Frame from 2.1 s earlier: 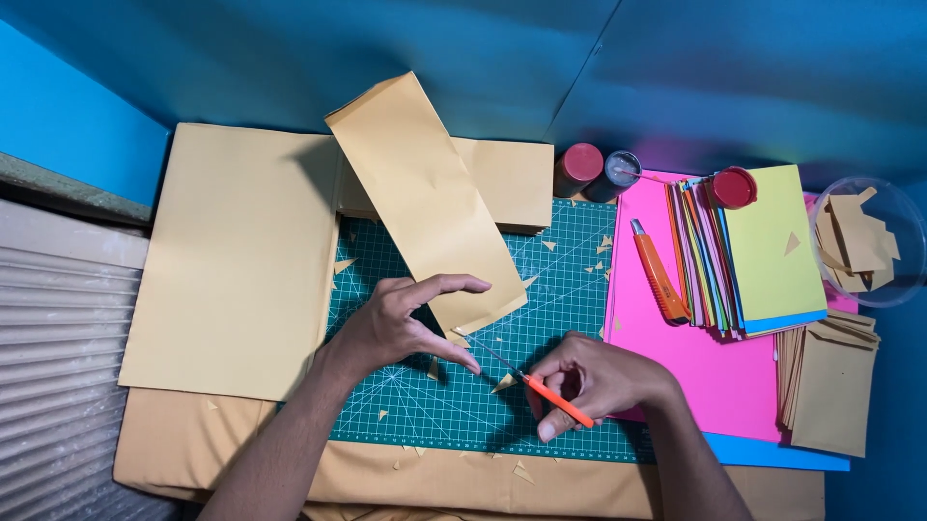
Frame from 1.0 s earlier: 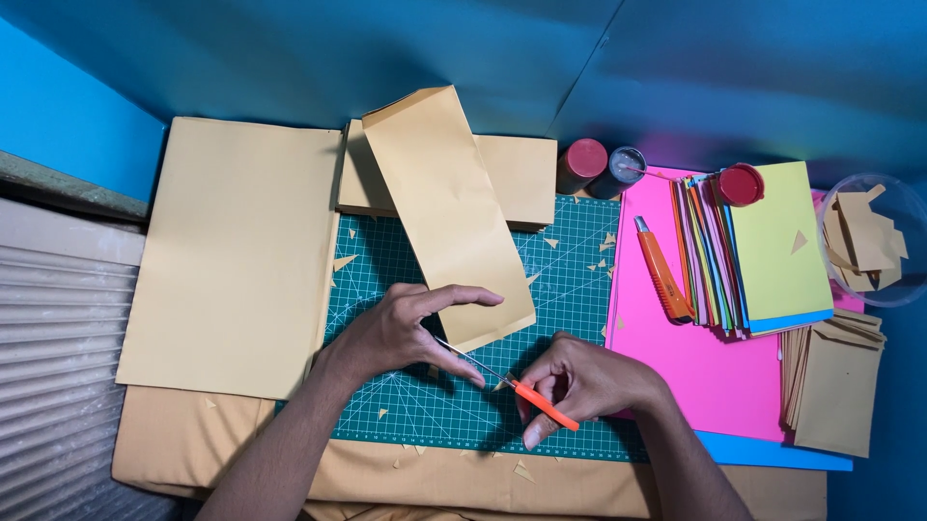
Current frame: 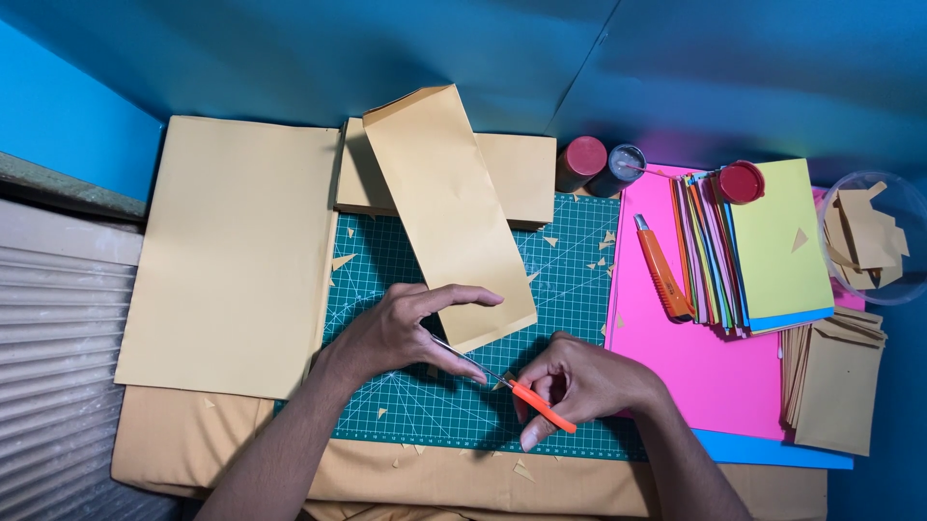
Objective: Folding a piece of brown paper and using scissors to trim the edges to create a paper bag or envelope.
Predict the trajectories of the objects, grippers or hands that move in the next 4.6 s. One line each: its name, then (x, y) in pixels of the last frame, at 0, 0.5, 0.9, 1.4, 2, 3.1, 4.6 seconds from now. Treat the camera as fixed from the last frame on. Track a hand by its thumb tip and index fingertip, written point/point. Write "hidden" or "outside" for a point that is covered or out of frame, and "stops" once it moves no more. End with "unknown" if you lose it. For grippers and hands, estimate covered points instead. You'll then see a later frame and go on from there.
long brown paper envelope: (452, 219) (452, 219) (450, 219) (458, 222) (459, 222) (508, 260) (500, 351)
orange-handled scissors: (513, 385) (513, 385) (514, 385) (515, 386) (516, 385) (605, 259) (557, 289)
left hand: (475, 389)/(495, 302) (476, 388)/(495, 302) (475, 388)/(495, 301) (476, 389)/(497, 304) (475, 395)/(500, 306) (506, 369)/(531, 330) (472, 291)/(482, 254)
right hand: (524, 446)/(537, 430) (525, 446)/(541, 430) (525, 447)/(546, 428) (528, 447)/(537, 430) (528, 445)/(550, 427) (563, 284)/(564, 264) (528, 325)/(533, 324)

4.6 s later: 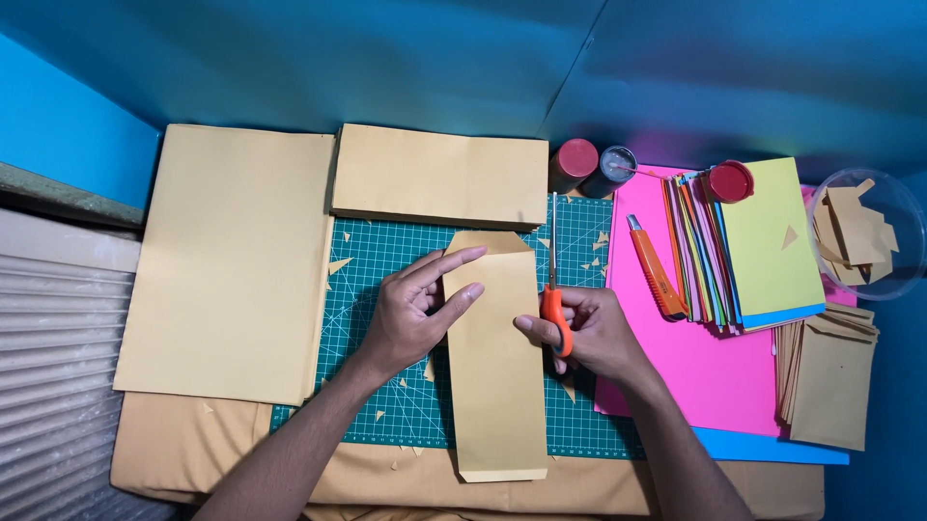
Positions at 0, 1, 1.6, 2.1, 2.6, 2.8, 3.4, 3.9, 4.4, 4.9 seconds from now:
long brown paper envelope: (495, 352) (507, 349) (431, 292) (458, 244) (462, 250) (451, 257) (405, 205) stops
orange-handled scissors: (552, 289) (616, 255) (599, 263) (602, 277) (609, 301) (619, 308) (526, 315) (523, 322) stops
left hand: (467, 292)/(476, 256) (486, 322)/(471, 261) (499, 291)/(514, 289) (474, 293)/(427, 266) (492, 350)/(488, 317) (520, 355)/(522, 317) (488, 281)/(477, 234) (489, 288)/(472, 236) stops
right hand: (523, 326)/(528, 324) (567, 269)/(570, 269) (544, 293)/(554, 270) (542, 294)/(551, 283) (542, 310)/(552, 302) (549, 314)/(562, 307) (494, 357)/(499, 345) (489, 366)/(497, 356) stops

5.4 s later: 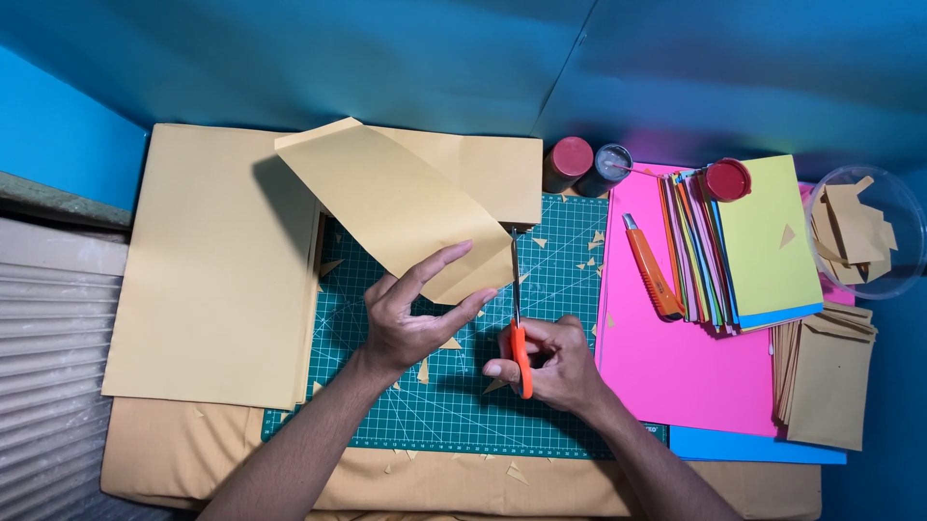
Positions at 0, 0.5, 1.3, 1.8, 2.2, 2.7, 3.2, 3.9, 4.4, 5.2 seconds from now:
long brown paper envelope: (395, 207) (397, 208) (416, 219) (437, 233) (469, 254) (524, 308) (495, 339) (497, 355) (484, 385) (486, 401)
orange-handled scissors: (517, 323) (517, 322) (622, 270) (610, 288) stops
left hand: (484, 295)/(465, 244) (484, 295)/(465, 244) (502, 323)/(501, 261) (492, 335)/(498, 294) (513, 338)/(531, 318) (470, 312)/(449, 241) (481, 279)/(471, 245) (491, 297)/(476, 259) (479, 273)/(480, 259) (486, 292)/(487, 285)
right hand: (487, 366)/(501, 358) (484, 361)/(501, 358) (638, 310)/(638, 284) (634, 333)/(639, 327) (581, 257)/(569, 267) (539, 274)/(548, 237) (523, 283)/(519, 264) (530, 277)/(527, 256) (506, 297)/(499, 278) (517, 289)/(509, 285)

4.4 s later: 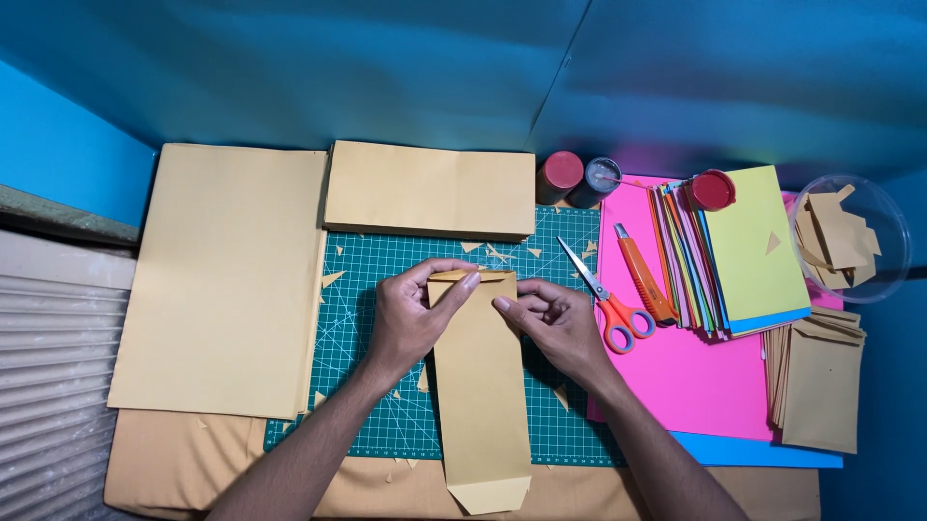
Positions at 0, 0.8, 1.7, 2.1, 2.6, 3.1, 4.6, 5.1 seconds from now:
long brown paper envelope: (481, 391) (484, 406) (503, 395) (497, 403) (503, 394) (502, 390) (484, 400) (486, 407)
left hand: (475, 281)/(476, 268) (481, 299)/(483, 292) (463, 290)/(467, 286) (467, 297)/(469, 287) (463, 292)/(467, 286) (458, 287)/(461, 277) (481, 291)/(491, 276) (485, 299)/(496, 287)
right hand: (501, 304)/(495, 286) (512, 297)/(505, 293) (527, 281)/(522, 278) (521, 288)/(516, 286) (528, 281)/(523, 279) (530, 278)/(524, 275) (508, 302)/(508, 281) (519, 288)/(511, 290)

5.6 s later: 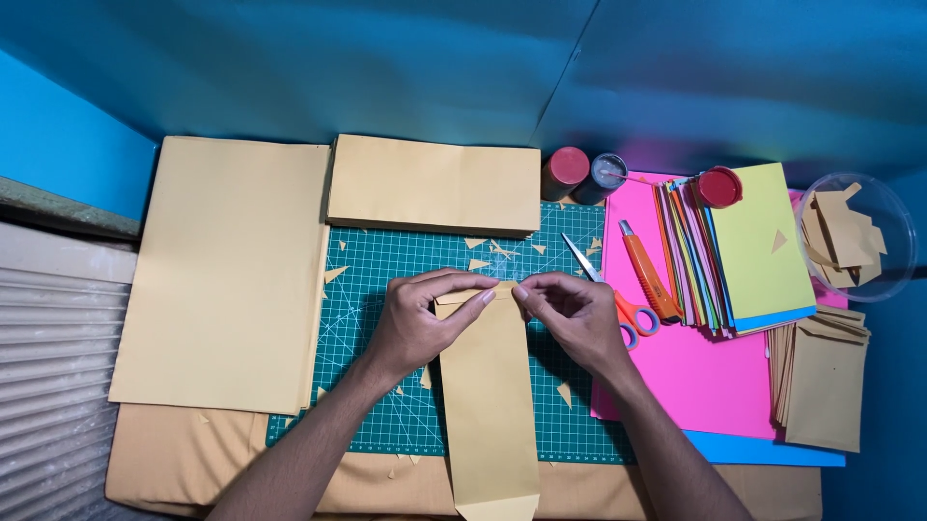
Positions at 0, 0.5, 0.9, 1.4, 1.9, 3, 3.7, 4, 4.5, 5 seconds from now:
long brown paper envelope: (488, 404) (485, 406) (485, 406) (490, 407) (498, 387) (431, 391) (425, 396) (419, 397) (412, 392) (401, 391)
orange utility knife: (649, 272) (649, 272) (649, 272) (649, 272) (649, 272) (644, 248) (566, 252) (560, 251) (572, 242) (584, 232)
left hand: (487, 294)/(498, 280) (488, 294)/(496, 280) (488, 296)/(493, 282) (488, 301)/(484, 261) (466, 285)/(465, 244) (461, 297)/(466, 254) (490, 324)/(493, 285) (491, 331)/(491, 284) (481, 324)/(484, 283) (475, 325)/(480, 278)
right hand: (521, 294)/(515, 287) (521, 296)/(516, 290) (516, 298)/(511, 292) (513, 302)/(508, 295) (538, 284)/(533, 276) (641, 255)/(652, 226) (569, 278)/(544, 240) (569, 285)/(551, 241) (584, 265)/(558, 263) (596, 255)/(564, 241)

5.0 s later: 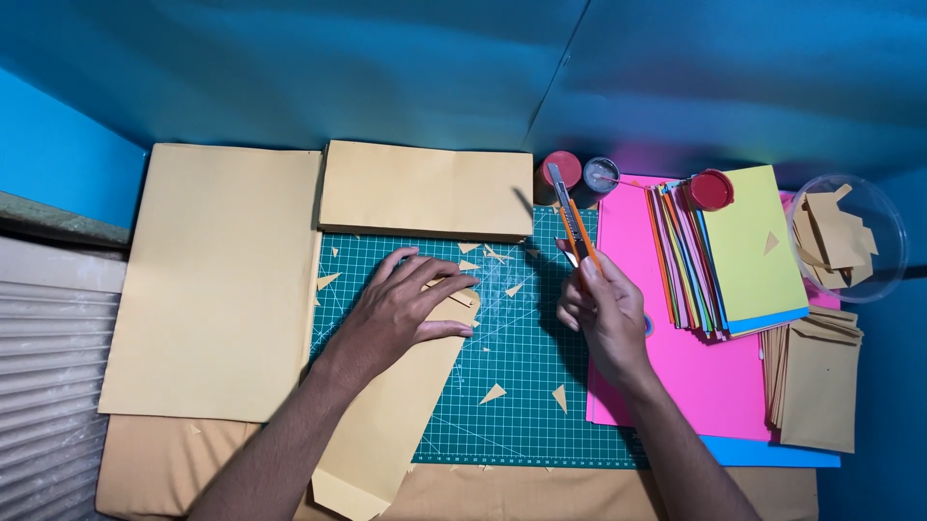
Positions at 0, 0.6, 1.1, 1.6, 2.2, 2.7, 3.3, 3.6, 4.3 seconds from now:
orange utility knife: (577, 236) (579, 260) (547, 307) (533, 313) (530, 312) (529, 311) (527, 310) stops
left hand: (469, 331)/(473, 283) (462, 315)/(468, 284) (455, 300)/(463, 291) (459, 302)/(464, 294) (461, 313)/(469, 305) (456, 311)/(470, 303) (451, 317)/(466, 312) stops
right hand: (589, 259)/(558, 245) (588, 271)/(567, 251) (546, 315)/(540, 292) (530, 320)/(525, 306) (531, 317)/(521, 303) stops

